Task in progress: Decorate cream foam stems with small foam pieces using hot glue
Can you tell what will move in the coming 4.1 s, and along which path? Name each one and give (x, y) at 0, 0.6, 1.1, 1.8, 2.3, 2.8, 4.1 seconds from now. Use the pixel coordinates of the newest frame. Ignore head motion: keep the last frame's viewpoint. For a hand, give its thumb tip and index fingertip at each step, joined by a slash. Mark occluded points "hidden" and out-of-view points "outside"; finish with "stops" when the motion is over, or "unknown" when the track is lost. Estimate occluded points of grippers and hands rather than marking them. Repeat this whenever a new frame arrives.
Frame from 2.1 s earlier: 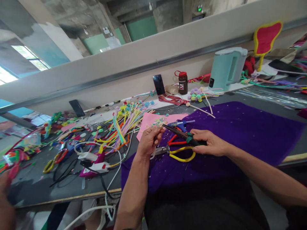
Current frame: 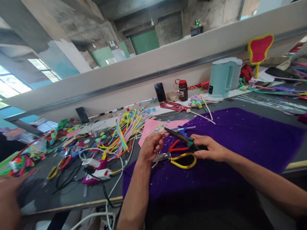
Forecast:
cream stem with a coiled head: (158, 151) (152, 150) (153, 147) (154, 145) (154, 145) (155, 145) (156, 151)
left hand: (161, 134)/(165, 136) (158, 135)/(158, 135) (161, 135)/(161, 134) (161, 135)/(160, 134) (161, 135)/(160, 134) (162, 136)/(161, 134) (158, 135)/(163, 138)

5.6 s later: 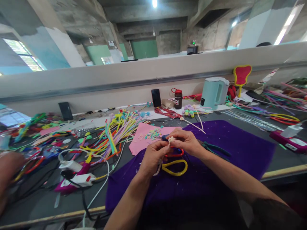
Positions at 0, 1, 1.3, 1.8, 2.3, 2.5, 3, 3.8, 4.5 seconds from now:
cream stem with a coiled head: (161, 160) (162, 167) (162, 169) (165, 168) (172, 160) (176, 158) (181, 161) (174, 159) (177, 163)
left hand: (171, 147)/(172, 147) (172, 144)/(174, 149) (171, 145)/(174, 150) (173, 149)/(175, 152) (177, 149)/(179, 152) (176, 149)/(177, 153) (173, 140)/(173, 138) (166, 137)/(167, 138) (170, 141)/(169, 144)
right hand: (172, 143)/(168, 139) (174, 147)/(166, 140) (174, 143)/(168, 137) (174, 146)/(168, 141) (175, 138)/(172, 142) (175, 138)/(173, 143) (173, 141)/(172, 146) (169, 151)/(172, 157) (169, 148)/(170, 155)

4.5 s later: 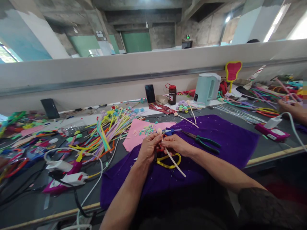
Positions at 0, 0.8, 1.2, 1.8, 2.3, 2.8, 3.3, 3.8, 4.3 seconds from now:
cream stem with a coiled head: (170, 157) (169, 157) (168, 158) (169, 154) (158, 149) (142, 156) (140, 155) (127, 156) (121, 160)
scissors with red and yellow handles: (163, 158) (163, 158) (163, 158) (163, 158) (163, 158) (163, 158) (161, 157) (172, 142) (217, 130)
left hand: (163, 136)/(162, 139) (162, 136)/(162, 137) (162, 136)/(161, 139) (165, 137)/(165, 137) (149, 131)/(150, 131) (141, 131)/(142, 131) (136, 134)/(138, 134) (122, 134)/(124, 134) (122, 137)/(126, 135)
right hand: (162, 143)/(163, 149) (161, 142)/(163, 148) (160, 144)/(162, 149) (163, 140)/(164, 146) (160, 158)/(164, 163) (170, 139)/(171, 141) (165, 161)/(160, 152) (176, 148)/(169, 133) (215, 133)/(217, 125)

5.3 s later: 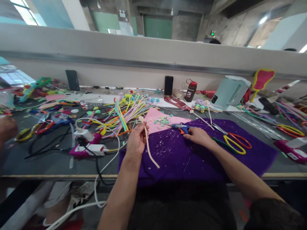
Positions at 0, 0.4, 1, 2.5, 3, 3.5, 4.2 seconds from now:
cream stem with a coiled head: (148, 146) (149, 155) (161, 158) stops
left hand: (144, 125)/(145, 124) (159, 132)/(161, 131) (167, 139)/(169, 141) (141, 117)/(141, 118) (146, 113)/(145, 115) (156, 116)/(155, 119) (137, 118)/(137, 118)
right hand: (185, 135)/(189, 136) (189, 134)/(190, 135) (187, 134)/(190, 136) (188, 135)/(189, 135) (187, 134)/(190, 136) (187, 134)/(190, 135) (155, 113)/(155, 114)

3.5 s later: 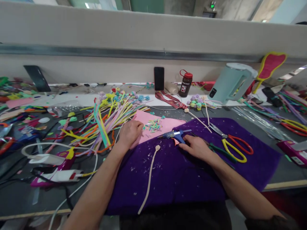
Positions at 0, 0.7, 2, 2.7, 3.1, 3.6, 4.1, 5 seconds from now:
left hand: (143, 125)/(143, 127) (121, 127)/(123, 125) (114, 128)/(117, 128) (121, 129)/(122, 130) (120, 129)/(121, 130) (118, 123)/(120, 122) (131, 128)/(136, 124) (164, 149)/(161, 152)
right hand: (181, 145)/(185, 144) (140, 122)/(142, 122) (128, 119)/(128, 120) (135, 126)/(133, 126) (133, 124)/(133, 123) (134, 116)/(134, 118) (149, 126)/(145, 127) (185, 139)/(182, 140)

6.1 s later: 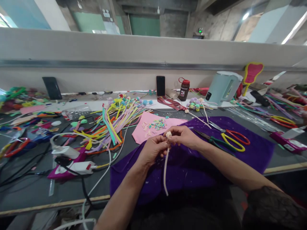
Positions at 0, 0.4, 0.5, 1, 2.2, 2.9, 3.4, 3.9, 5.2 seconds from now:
cream stem with a coiled head: (166, 165) (168, 166) (167, 165) (155, 164) (163, 161) (167, 163) (166, 163) (166, 160) (164, 163)
blue hot glue gun: (190, 129) (185, 131) (184, 132) (180, 133) (193, 119) (191, 119) (190, 119) (198, 120) (191, 138)
left hand: (171, 142)/(169, 145) (171, 145)/(170, 145) (170, 143)/(170, 144) (161, 136)/(161, 140) (166, 135)/(165, 139) (171, 138)/(170, 142) (170, 138)/(169, 142) (166, 136)/(167, 135) (166, 137)/(166, 141)
right hand: (168, 140)/(165, 137) (166, 140)/(164, 139) (167, 138)/(164, 137) (186, 133)/(189, 132) (196, 125)/(193, 123) (196, 131)/(192, 126) (194, 129)/(191, 126) (197, 134)/(193, 126) (192, 149)/(187, 147)

